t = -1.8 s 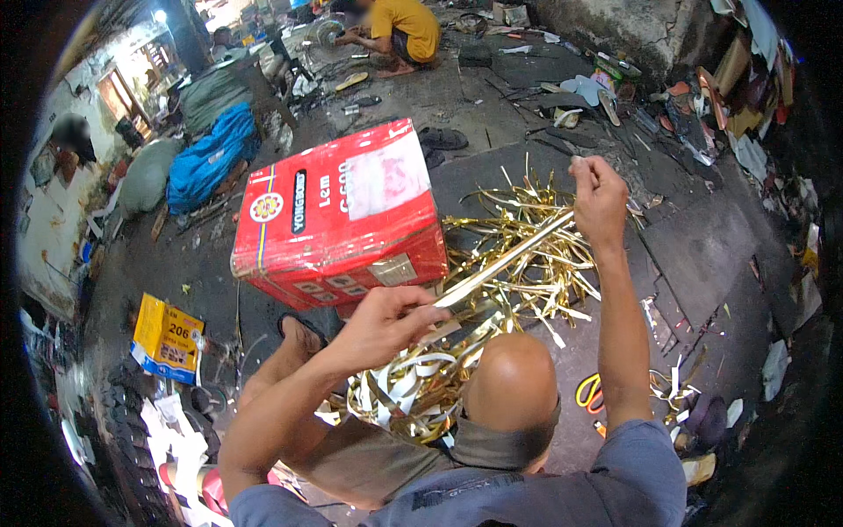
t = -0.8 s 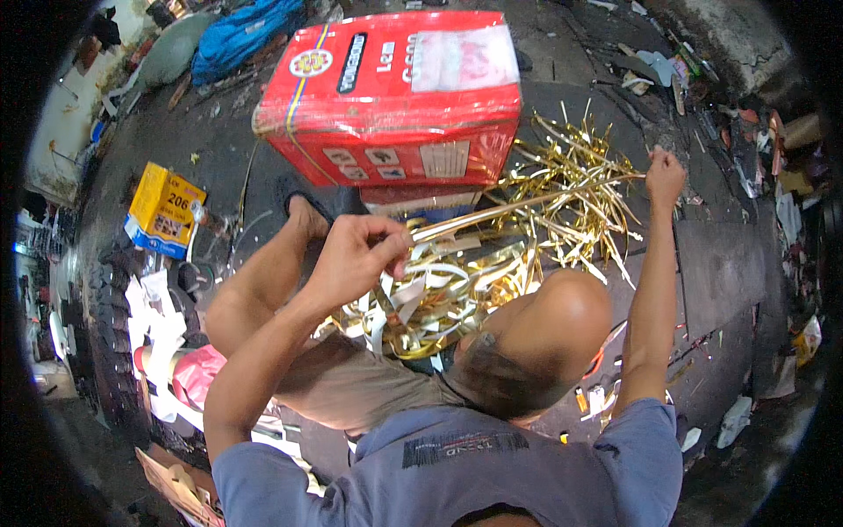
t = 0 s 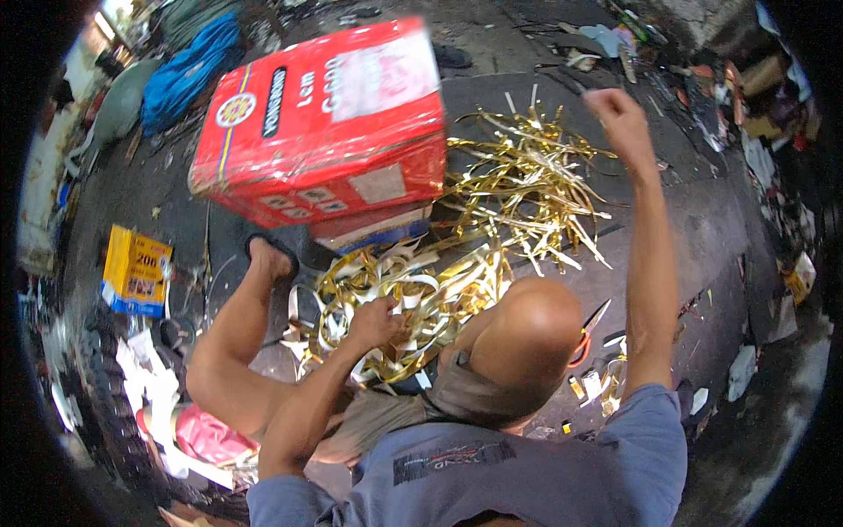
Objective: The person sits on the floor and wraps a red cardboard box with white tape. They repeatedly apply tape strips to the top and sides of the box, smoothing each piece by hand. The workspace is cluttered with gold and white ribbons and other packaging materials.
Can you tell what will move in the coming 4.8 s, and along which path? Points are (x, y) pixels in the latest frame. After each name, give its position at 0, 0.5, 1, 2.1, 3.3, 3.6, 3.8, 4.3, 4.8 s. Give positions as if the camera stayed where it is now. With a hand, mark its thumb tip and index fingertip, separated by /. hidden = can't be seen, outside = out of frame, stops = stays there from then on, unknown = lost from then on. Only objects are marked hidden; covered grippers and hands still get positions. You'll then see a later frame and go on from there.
gold and white strip: hidden (378, 273) (304, 290) (294, 97) (295, 112) (294, 113) (299, 114) (303, 120) (298, 121)
left hand: (402, 317)/(391, 312) (381, 318)/(373, 288) (340, 281)/(308, 210) (208, 128)/(203, 128) (412, 86)/(411, 80) (407, 83)/(404, 83) (404, 84)/(403, 84) (425, 78)/(421, 79) (431, 71)/(430, 72)
right hand: (592, 95)/(592, 99) (400, 273)/(413, 260) (340, 280)/(362, 275) (403, 76)/(401, 81) (430, 87)/(430, 74) (428, 81)/(434, 74) (426, 82)/(433, 65) (443, 63)/(450, 88) (465, 39)/(451, 73)

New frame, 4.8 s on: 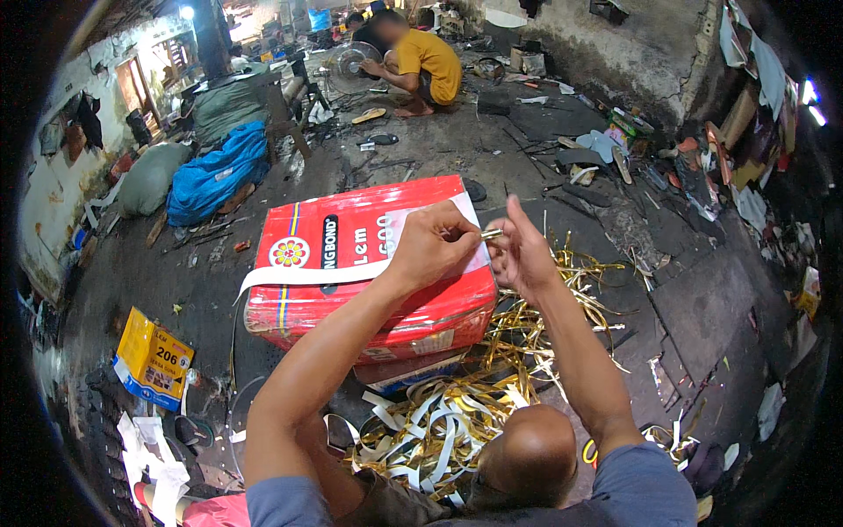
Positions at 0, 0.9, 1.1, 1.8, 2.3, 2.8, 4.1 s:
gold and white strip: (353, 274) (354, 279) (356, 276) (466, 286) (461, 293) (462, 294) hidden
left hand: (475, 234)/(473, 234) (464, 240)/(466, 239) (463, 240)/(465, 240) (460, 238)/(463, 240) (457, 244)/(467, 238) (452, 251)/(468, 240) (458, 386)/(452, 370)
right hand: (502, 200)/(490, 233) (472, 237)/(468, 253) (471, 262)/(465, 275) (471, 315)/(474, 323) (475, 338)/(476, 339) (483, 341)/(485, 344) (511, 375)/(509, 346)

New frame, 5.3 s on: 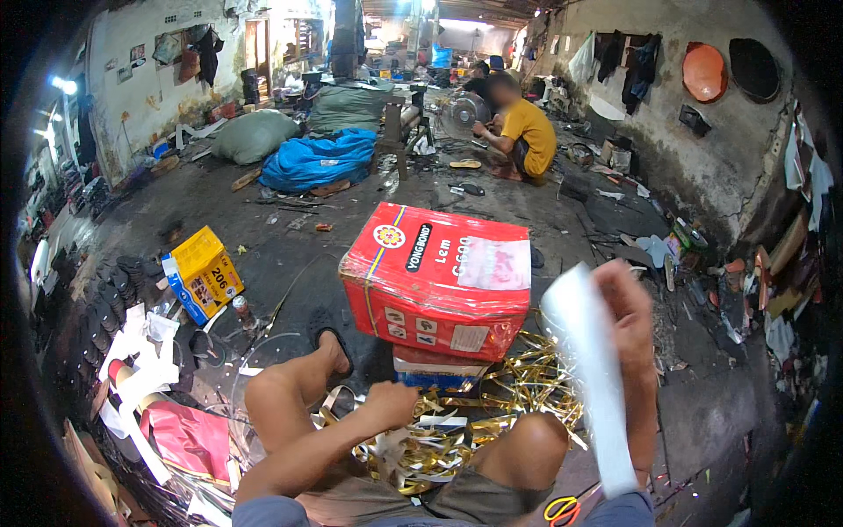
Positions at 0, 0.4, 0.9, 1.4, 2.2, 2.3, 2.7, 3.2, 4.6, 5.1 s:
gold and white strip: (595, 375) (469, 360) (429, 248) (415, 254) (411, 256) (413, 257) (412, 255) (423, 255) (428, 267) (510, 285)
left hand: (413, 425)/(410, 418) (489, 381)/(488, 336) (342, 241)/(340, 251) (494, 265)/(495, 249) (504, 276)/(500, 272) (504, 277)/(500, 273) (503, 270)/(501, 269) (503, 267)/(502, 265) (519, 268)/(517, 268) (516, 267)/(518, 267)
right hand: (584, 297)/(577, 291) (471, 372)/(472, 342) (515, 261)/(515, 271) (503, 267)/(513, 260) (515, 277)/(516, 272) (515, 277)/(517, 273) (515, 274)/(519, 268) (516, 263)/(527, 264) (526, 265)/(521, 277) (490, 337)/(490, 341)

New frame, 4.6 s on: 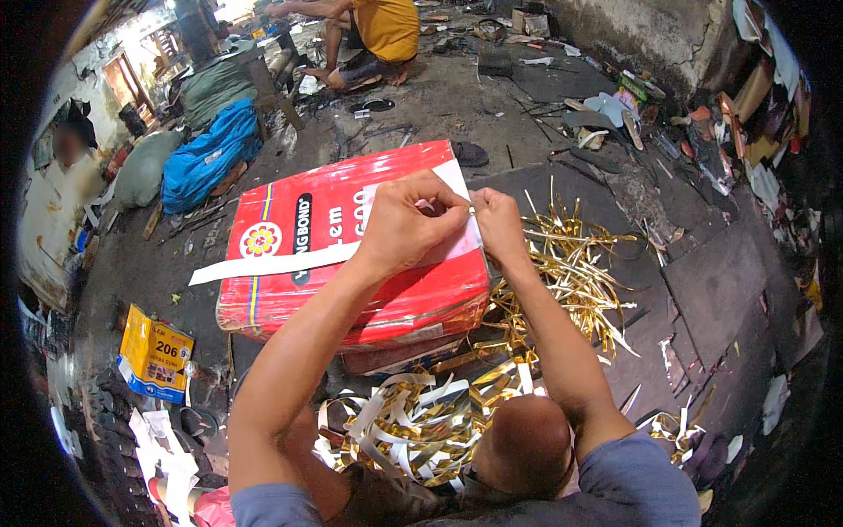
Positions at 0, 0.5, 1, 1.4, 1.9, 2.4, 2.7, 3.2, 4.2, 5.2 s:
gold and white strip: (336, 254) (457, 219) (465, 264) (479, 255) (489, 209) (463, 213) (476, 213) (475, 212) (470, 212) hidden
left hand: (455, 211)/(454, 212) (452, 211)/(454, 210) (450, 211)/(452, 208) (456, 211)/(460, 207) (454, 216)/(454, 211) (458, 221)/(450, 212) (461, 224)/(451, 213) (463, 225)/(452, 214) (446, 237)/(457, 220) (486, 399)/(496, 386)
right hand: (467, 191)/(467, 207) (460, 278)/(461, 282) (474, 318)/(478, 322) (499, 309)/(494, 319) (514, 208)/(512, 202) (470, 201)/(484, 217) (473, 202)/(489, 212) (467, 202)/(488, 223) (471, 197)/(483, 219) (616, 214)/(627, 203)

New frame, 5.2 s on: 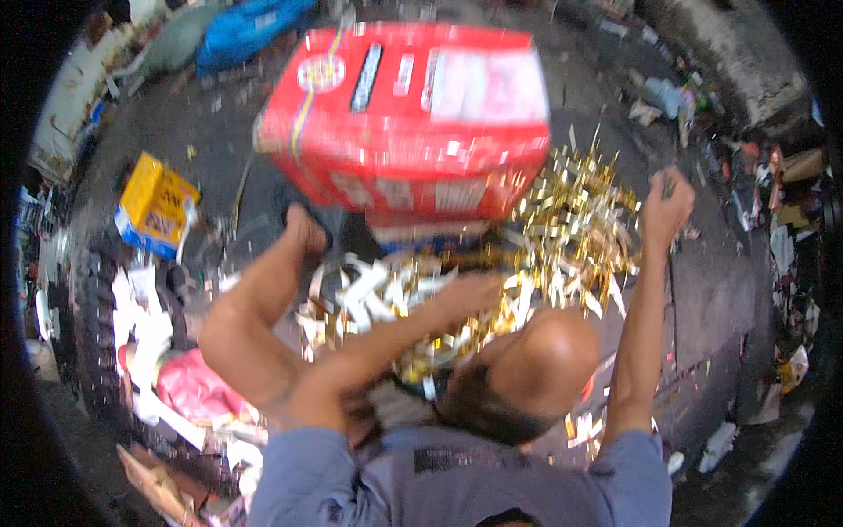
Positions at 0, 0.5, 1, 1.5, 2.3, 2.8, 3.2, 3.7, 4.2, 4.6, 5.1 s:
gold and white strip: hidden hidden (550, 254) (415, 86) (390, 95) (395, 95) (391, 92) (396, 94) (407, 101) (409, 99) (407, 105)
left hand: (489, 304)/(501, 295) (463, 318)/(476, 312) (524, 248)/(521, 225) (280, 107)/(274, 99) (509, 110)/(506, 97) (509, 117)/(510, 106) (509, 109)/(506, 105) (505, 104)/(501, 100) (539, 107)/(532, 109) (542, 103)/(539, 106) (540, 107)/(539, 108)
right hand: (659, 183)/(671, 179) (579, 245)/(573, 229) (529, 287)/(525, 204) (538, 99)/(537, 117) (519, 107)/(525, 101) (527, 120)/(527, 115) (529, 113)/(531, 107) (524, 105)/(535, 99) (547, 98)/(547, 122) (564, 95)/(555, 122) (546, 89)/(543, 104)

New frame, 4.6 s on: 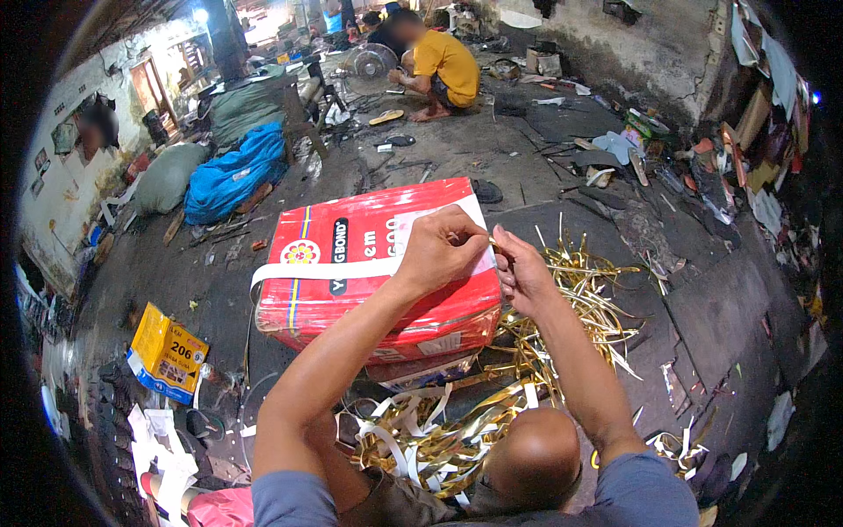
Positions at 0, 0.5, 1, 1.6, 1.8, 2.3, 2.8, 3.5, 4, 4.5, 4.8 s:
gold and white strip: (366, 269) (367, 271) (369, 271) (478, 242) (483, 262) (486, 293) (495, 291) (502, 300) (563, 342) hidden hidden
left hand: (482, 236)/(481, 239) (482, 240)/(481, 240) (477, 238)/(477, 238) (475, 240)/(477, 239) (481, 239)/(481, 237) (474, 243)/(478, 239) (474, 250)/(484, 243) (481, 273)/(493, 242) (518, 373)/(530, 344) (450, 422)/(441, 420) (429, 338)/(443, 344)
right hand: (501, 217)/(500, 247) (487, 211)/(489, 225) (486, 244)/(482, 255) (484, 278)/(485, 286) (490, 307)/(491, 310) (497, 341)/(496, 341) (508, 340)/(511, 339) (537, 339)/(543, 337) (600, 310)/(597, 311) (580, 306)/(577, 306) (447, 436)/(420, 365)

